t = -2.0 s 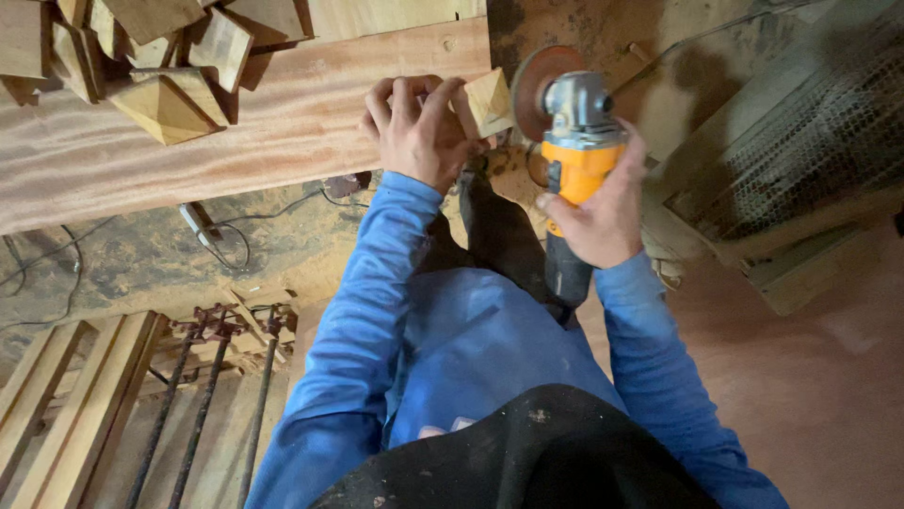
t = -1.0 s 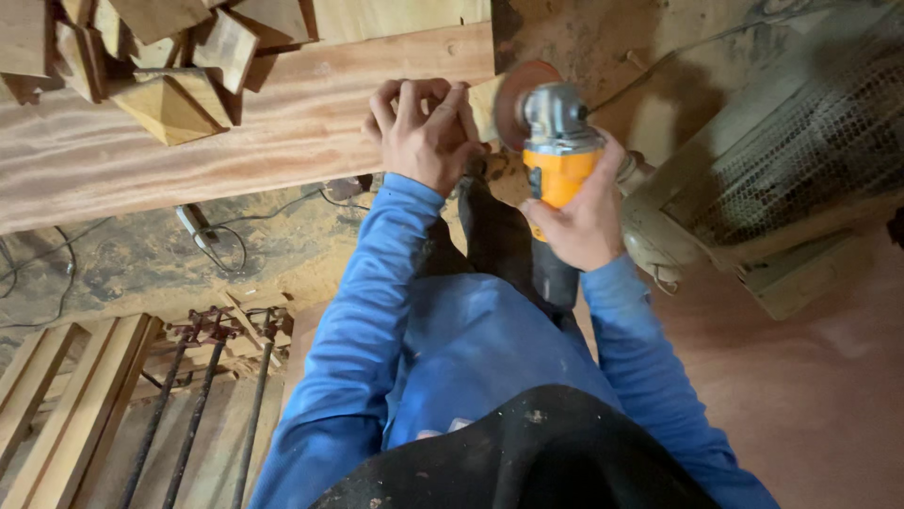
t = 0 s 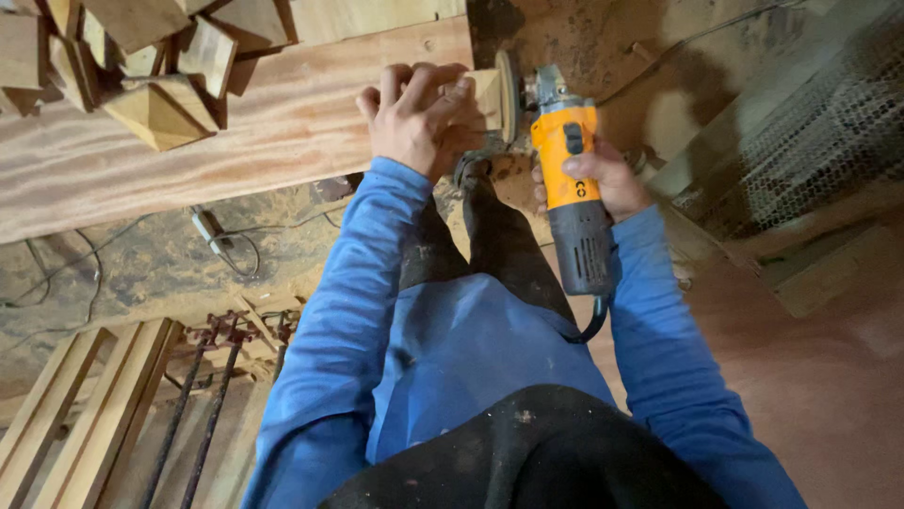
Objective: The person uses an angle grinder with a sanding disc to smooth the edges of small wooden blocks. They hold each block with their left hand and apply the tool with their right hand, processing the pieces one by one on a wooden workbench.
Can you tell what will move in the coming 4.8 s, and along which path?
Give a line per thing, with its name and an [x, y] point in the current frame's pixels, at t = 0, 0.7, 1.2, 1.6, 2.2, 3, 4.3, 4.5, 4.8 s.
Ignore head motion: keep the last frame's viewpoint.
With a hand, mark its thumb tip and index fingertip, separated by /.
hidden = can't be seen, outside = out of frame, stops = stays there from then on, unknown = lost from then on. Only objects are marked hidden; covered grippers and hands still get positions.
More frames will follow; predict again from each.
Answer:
orange and black angle grinder: [569, 170] [563, 171] [570, 226] [574, 186] [573, 188] [571, 174] [587, 171] stops
pale pyramid-shaped wooden block: [479, 100] [482, 94] [472, 97] [464, 101] [480, 102] [468, 103] [466, 90] [457, 79] [450, 85]
left hand: [479, 133]/[475, 79] [480, 127]/[475, 78] [457, 128]/[474, 71] [468, 139]/[457, 72] [474, 142]/[471, 89] [469, 140]/[459, 84] [454, 116]/[439, 77] [448, 115]/[440, 48] [461, 117]/[419, 44]
right hand: [568, 168]/[539, 143] [562, 171]/[539, 147] [565, 217]/[543, 203] [575, 188]/[549, 164] [570, 189]/[546, 167] [568, 176]/[547, 153] [585, 172]/[563, 144] stops

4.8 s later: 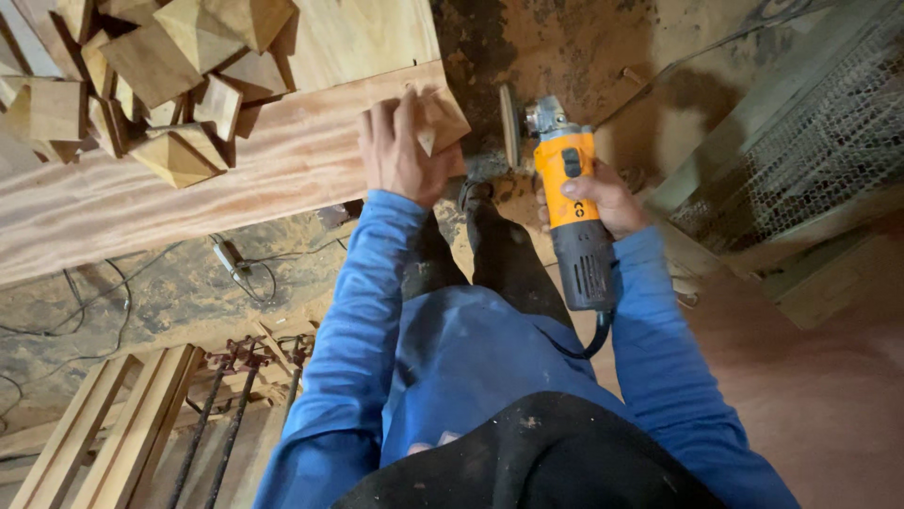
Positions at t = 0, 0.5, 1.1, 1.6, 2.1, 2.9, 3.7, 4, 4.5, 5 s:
orange and black angle grinder: [569, 189] [558, 189] [566, 238] [622, 248] [627, 208] [618, 176] [597, 180] [539, 189] [506, 190] [525, 189]
pale pyramid-shaped wooden block: [439, 122] [468, 134] [461, 138] [408, 82] hidden hidden hidden hidden hidden hidden
orange-brown pyramid wooden block with a knot: hidden hidden hidden hidden hidden [373, 100] [389, 113] [410, 113] [435, 118] [441, 116]
left hand: [452, 149]/[409, 88] [458, 169]/[455, 117] [440, 154]/[447, 115] [408, 92]/[374, 58] outside [412, 138]/[414, 111] [399, 132]/[377, 94] [405, 142]/[386, 87] [431, 157]/[419, 91] [432, 153]/[420, 94]
right hand: [569, 191]/[546, 170] [555, 189]/[530, 170] [562, 236]/[544, 221] [622, 239]/[600, 227] [633, 209]/[606, 190] [633, 180]/[599, 171] [581, 195]/[584, 141] [520, 203]/[556, 151] [480, 204]/[528, 142] [495, 196]/[550, 143]

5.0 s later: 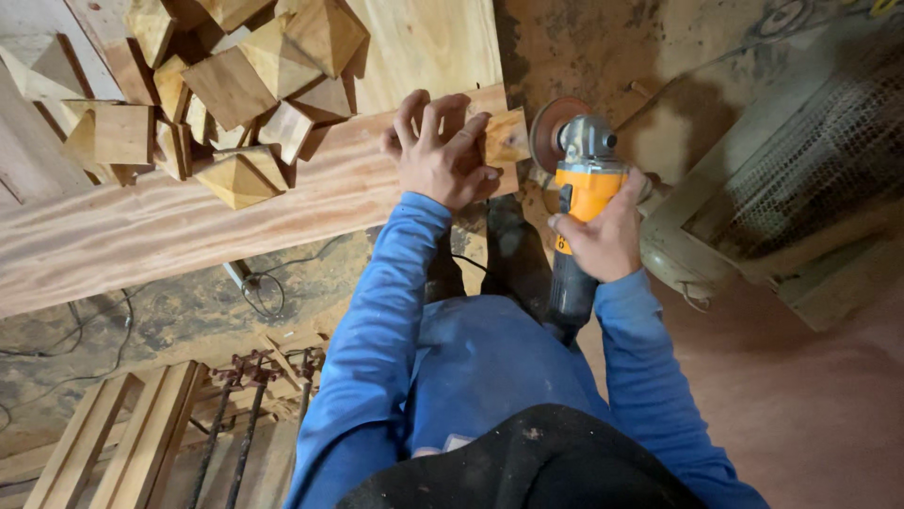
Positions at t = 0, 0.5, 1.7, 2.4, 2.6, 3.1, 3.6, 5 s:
orange and black angle grinder: [585, 206] [592, 204] [577, 203] [564, 202] [558, 208] [553, 207] [590, 210] [553, 202]
orange-brown pyramid wooden block with a knot: [503, 137] [505, 135] [492, 140] [490, 144] [492, 144] [492, 144] [466, 139] [492, 139]
left hand: [490, 172]/[485, 118] [489, 172]/[486, 116] [484, 176]/[468, 121] [483, 180]/[471, 123] [483, 179]/[472, 122] [485, 177]/[473, 118] [476, 169]/[436, 116] [488, 177]/[479, 118]
right hand: [556, 213]/[610, 164] [560, 211]/[617, 168] [550, 220]/[606, 160] [536, 219]/[598, 163] [536, 223]/[590, 171] [528, 222]/[583, 170] [564, 218]/[613, 178] [529, 220]/[588, 169]

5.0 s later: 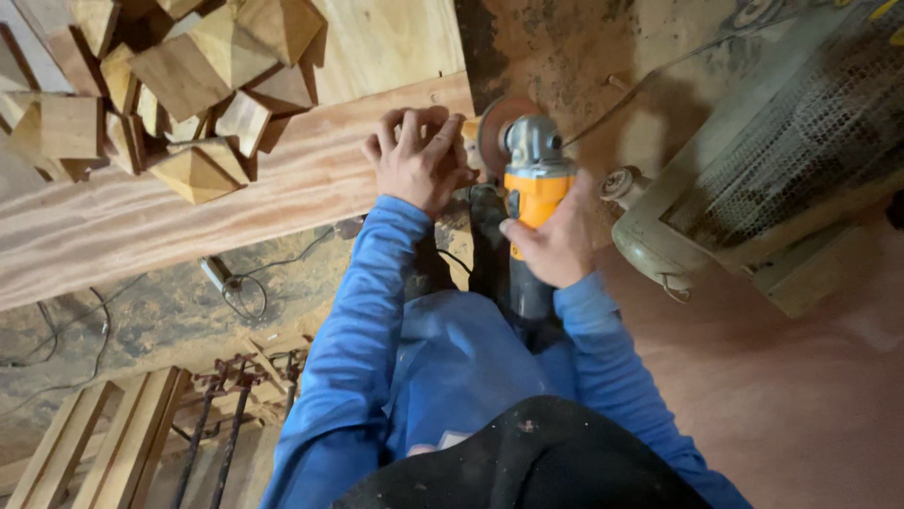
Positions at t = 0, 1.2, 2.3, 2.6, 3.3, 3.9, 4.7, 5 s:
orange and black angle grinder: [535, 204] [568, 219] [547, 211] [539, 216] [563, 218] [555, 201] [561, 244] [559, 220]
orange-brown pyramid wooden block with a knot: [473, 140] [457, 141] [469, 149] [468, 148] [470, 148] [471, 144] [467, 146] [455, 148]
left hand: [470, 178]/[460, 118] [457, 178]/[433, 129] [454, 186]/[442, 128] [447, 185]/[442, 128] [465, 183]/[445, 124] [475, 179]/[463, 131] [460, 169]/[459, 122] [456, 169]/[436, 119]
right hand: [511, 222]/[570, 170] [541, 229]/[597, 186] [520, 226]/[570, 185] [514, 231]/[566, 183] [537, 227]/[587, 183] [557, 200]/[530, 188] [557, 241]/[535, 232] [559, 219]/[539, 197]

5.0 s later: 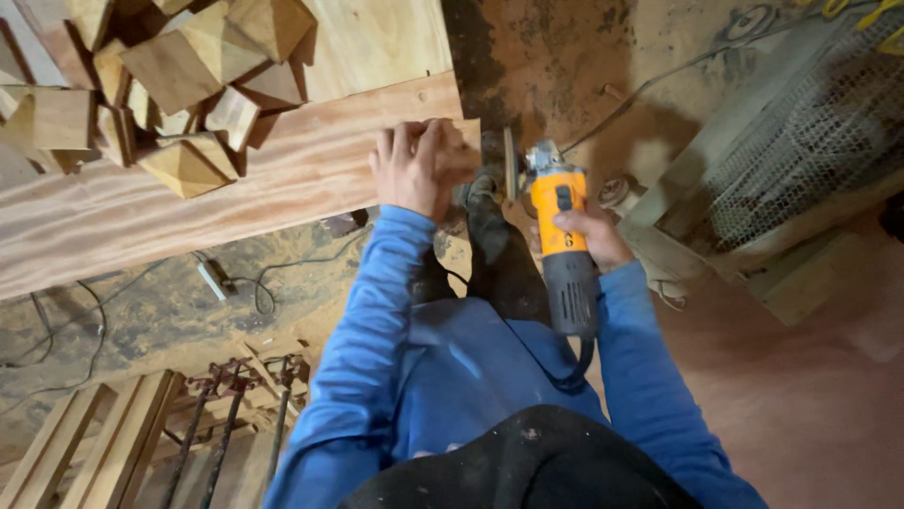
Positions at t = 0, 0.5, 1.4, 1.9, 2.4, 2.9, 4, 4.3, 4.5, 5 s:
orange and black angle grinder: [561, 221] [555, 201] [562, 218] [553, 205] [561, 242] [558, 200] [600, 227] [600, 220] [601, 220] [603, 204]
orange-brown pyramid wooden block with a knot: [458, 146] [473, 143] [461, 141] [472, 146] [462, 153] [466, 144] [467, 144] [472, 132] [480, 135] hidden
left hand: [458, 166]/[439, 115] [465, 169]/[456, 135] [468, 161]/[452, 115] [466, 176]/[458, 135] [462, 175]/[460, 126] [448, 169]/[457, 137] [455, 143]/[444, 129] [464, 146]/[453, 130] [472, 154]/[464, 136] outside
right hand: [560, 219]/[541, 197] [555, 200]/[532, 185] [562, 217]/[539, 202] [553, 205]/[534, 190] [556, 242]/[539, 228] [559, 202]/[538, 185] [603, 225]/[583, 201] [604, 218]/[580, 195] [607, 217]/[586, 207] [609, 197]/[583, 189]

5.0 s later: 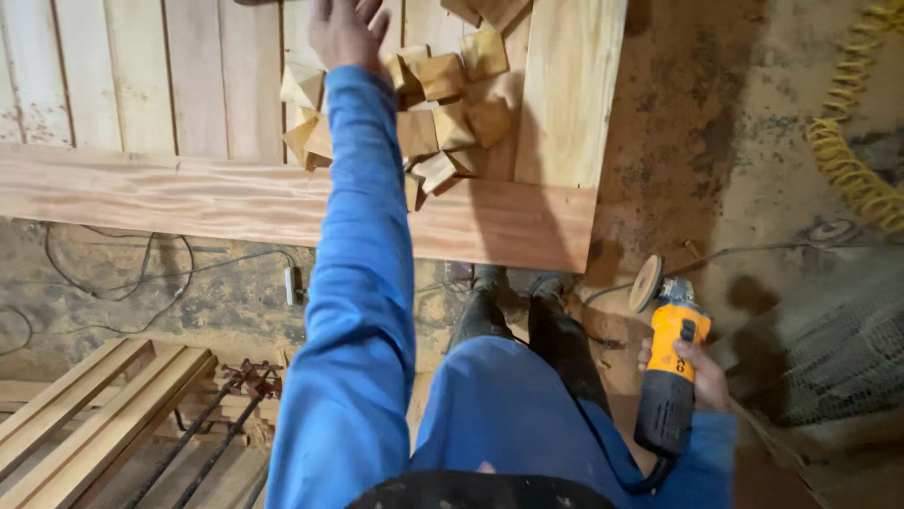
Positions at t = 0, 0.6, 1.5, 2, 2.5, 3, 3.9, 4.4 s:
orange and black angle grinder: [674, 351] [694, 439] [670, 386] [655, 363] [647, 355] [648, 356] [629, 346] [663, 364]
tan pyramid-shaped wooden block: [462, 7] [512, 14] [571, 212] [605, 269] [606, 278] [611, 276] [604, 276] [584, 263]
left hand: [355, 0]/outside [499, 18]/[488, 19] [548, 250]/[569, 221] [578, 292]/[589, 246] [578, 300]/[597, 253] [581, 302]/[599, 255] [583, 300]/[598, 253] [586, 289]/[565, 228]
right hand: [682, 346]/[657, 332] [700, 439]/[669, 413] [666, 390]/[659, 351] [628, 364]/[670, 333] [621, 355]/[674, 330] [625, 353]/[681, 333] [604, 350]/[659, 331] [637, 360]/[685, 351]

